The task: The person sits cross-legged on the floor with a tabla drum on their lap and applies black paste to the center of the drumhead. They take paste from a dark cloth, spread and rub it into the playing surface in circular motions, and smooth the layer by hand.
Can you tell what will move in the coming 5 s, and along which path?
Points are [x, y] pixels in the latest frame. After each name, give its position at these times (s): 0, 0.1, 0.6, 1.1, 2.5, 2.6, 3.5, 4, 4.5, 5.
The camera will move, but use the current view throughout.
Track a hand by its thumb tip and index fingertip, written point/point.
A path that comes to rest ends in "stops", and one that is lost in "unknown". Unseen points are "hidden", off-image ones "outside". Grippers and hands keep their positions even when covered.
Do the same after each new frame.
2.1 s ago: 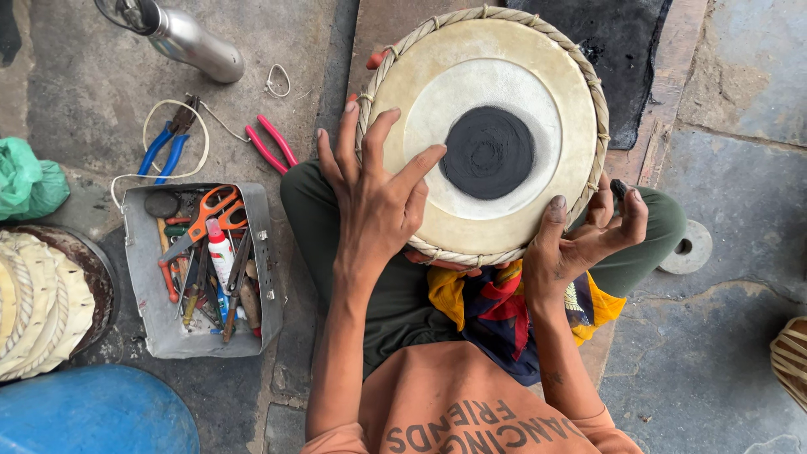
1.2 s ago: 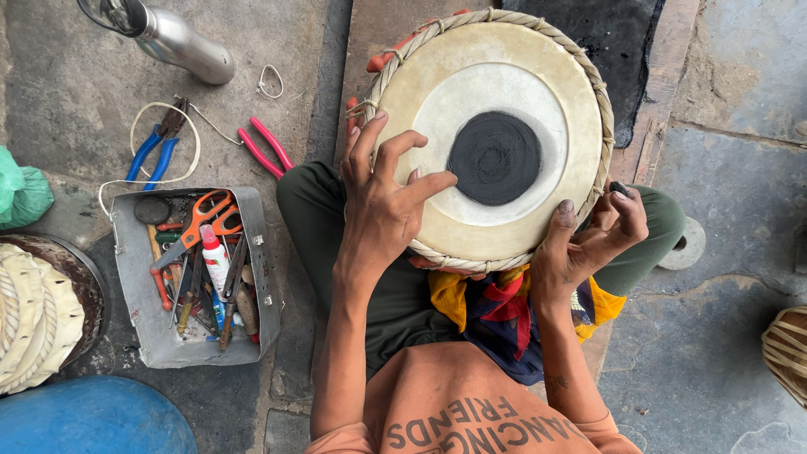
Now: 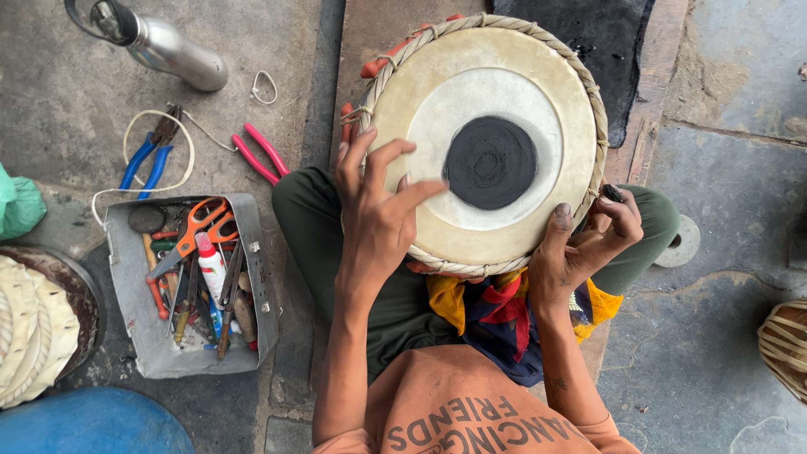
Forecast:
tabla drum: [480, 146] [482, 146] [495, 157] [498, 156] [485, 154] [485, 155] [490, 157] [488, 155] stops
left hand: [410, 171]/[441, 166] [405, 147]/[432, 134] [527, 30]/[494, 12] [527, 28]/[501, 6] [511, 27]/[484, 24] [511, 27]/[484, 23] [517, 30]/[490, 25] [517, 25]/[489, 18] [511, 25]/[483, 21] [506, 23]/[481, 18]
right hand: [562, 207]/[604, 208] [562, 209]/[610, 205] [518, 238]/[490, 205] [532, 184]/[516, 150] [511, 183]/[492, 148] [521, 194]/[506, 164] [507, 212]/[507, 184] [510, 209]/[508, 181] [498, 176]/[488, 158] [489, 207]/[472, 187]

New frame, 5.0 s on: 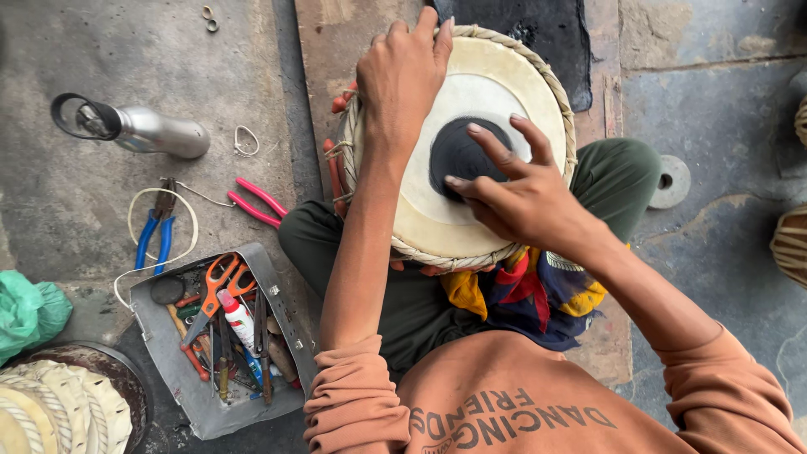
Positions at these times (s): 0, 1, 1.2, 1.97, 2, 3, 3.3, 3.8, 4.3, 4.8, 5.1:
tabla drum: [459, 149] [460, 151] [459, 152] [461, 153] [461, 152] [443, 141] [443, 156] [441, 157] [439, 154] [433, 156] [432, 151]
thin flexible metal strip: hidden hidden hidden hidden hidden hidden hidden hidden [271, 187] [283, 185] [187, 195]
left hand: [448, 25]/[424, 26] [447, 30]/[427, 31] [444, 29]/[424, 32] [447, 28]/[427, 30] [447, 29]/[427, 31] [354, 48]/[333, 57] [431, 31]/[413, 20] [448, 20]/[428, 46] [214, 133]/[204, 128] [270, 185]/[273, 166] [187, 162]/[185, 148]
right hand: [478, 197]/[457, 182] [480, 171]/[460, 149] [507, 186]/[491, 165] [515, 193]/[500, 172] [511, 197]/[496, 177] [523, 109]/[519, 65] [474, 180]/[443, 154] [444, 158]/[416, 132] [511, 174]/[560, 133] [503, 180]/[563, 151] [491, 186]/[552, 149]

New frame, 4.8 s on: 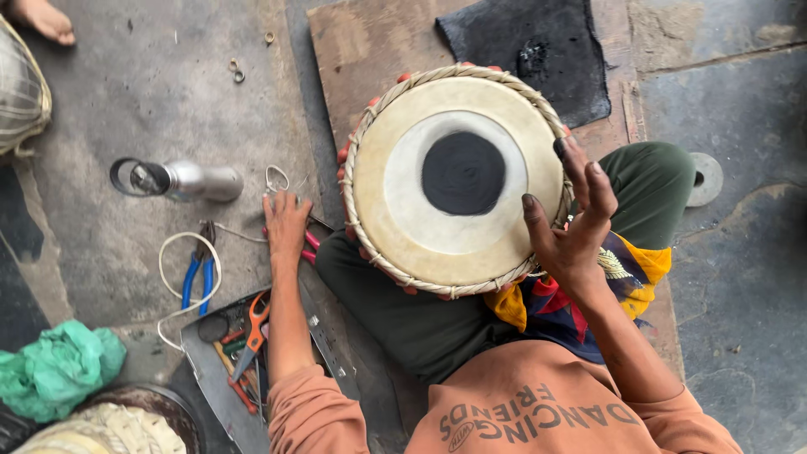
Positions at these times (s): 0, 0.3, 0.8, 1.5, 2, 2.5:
thin flexible metal strip: [310, 217] [225, 237] [489, 199] [442, 129] [484, 211] [461, 129]
left hand: [298, 218]/[300, 199] [223, 206]/[222, 194] [436, 214]/[433, 194] [397, 211]/[396, 178] [432, 283]/[429, 244] [403, 201]/[413, 160]
right hand: [530, 197]/[591, 169] [520, 207]/[581, 170] [525, 200]/[536, 182] [510, 146]/[539, 147] [539, 199]/[554, 185] [533, 142]/[539, 139]

